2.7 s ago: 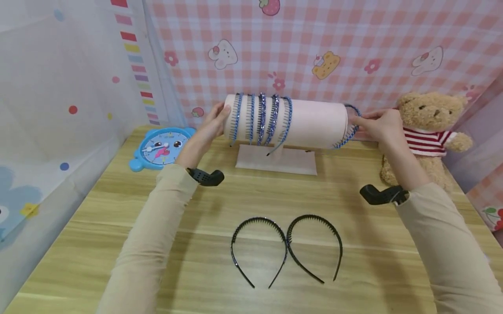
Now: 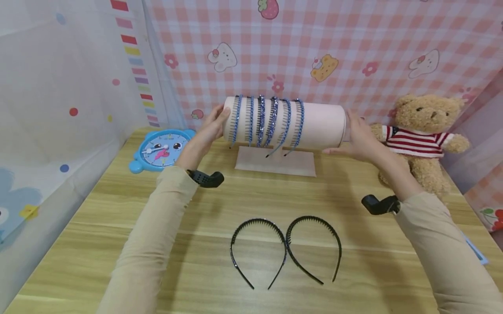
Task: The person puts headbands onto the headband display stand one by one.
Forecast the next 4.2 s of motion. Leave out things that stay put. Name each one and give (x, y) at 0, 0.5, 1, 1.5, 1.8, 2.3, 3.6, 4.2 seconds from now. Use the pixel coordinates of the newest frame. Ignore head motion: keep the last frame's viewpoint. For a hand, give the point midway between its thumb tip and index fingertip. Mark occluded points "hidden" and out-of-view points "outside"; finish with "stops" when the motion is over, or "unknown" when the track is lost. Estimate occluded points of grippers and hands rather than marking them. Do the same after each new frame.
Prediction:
black toothed headband: (314, 219) (314, 219) (320, 211) (345, 170) (354, 146) (350, 126) (341, 126) (323, 125)
right hand: (328, 132) (320, 205) (320, 209) (349, 176) (355, 155) (346, 126) (337, 119) (320, 120)

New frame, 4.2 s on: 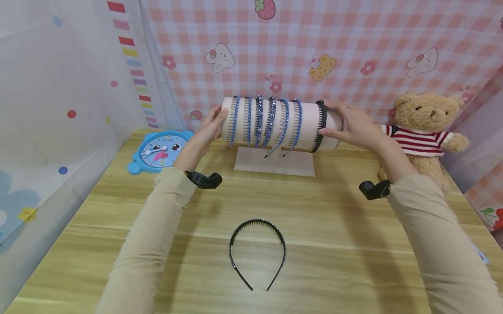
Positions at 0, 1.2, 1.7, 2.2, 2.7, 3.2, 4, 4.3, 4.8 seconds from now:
dark blue rhinestone headband: (257, 222) (257, 222) (259, 219) (290, 197) (343, 163) (350, 135) (338, 125) (338, 126) (332, 125)
right hand: (318, 120) (298, 190) (270, 219) (301, 200) (341, 167) (345, 130) (332, 116) (332, 116) (330, 119)

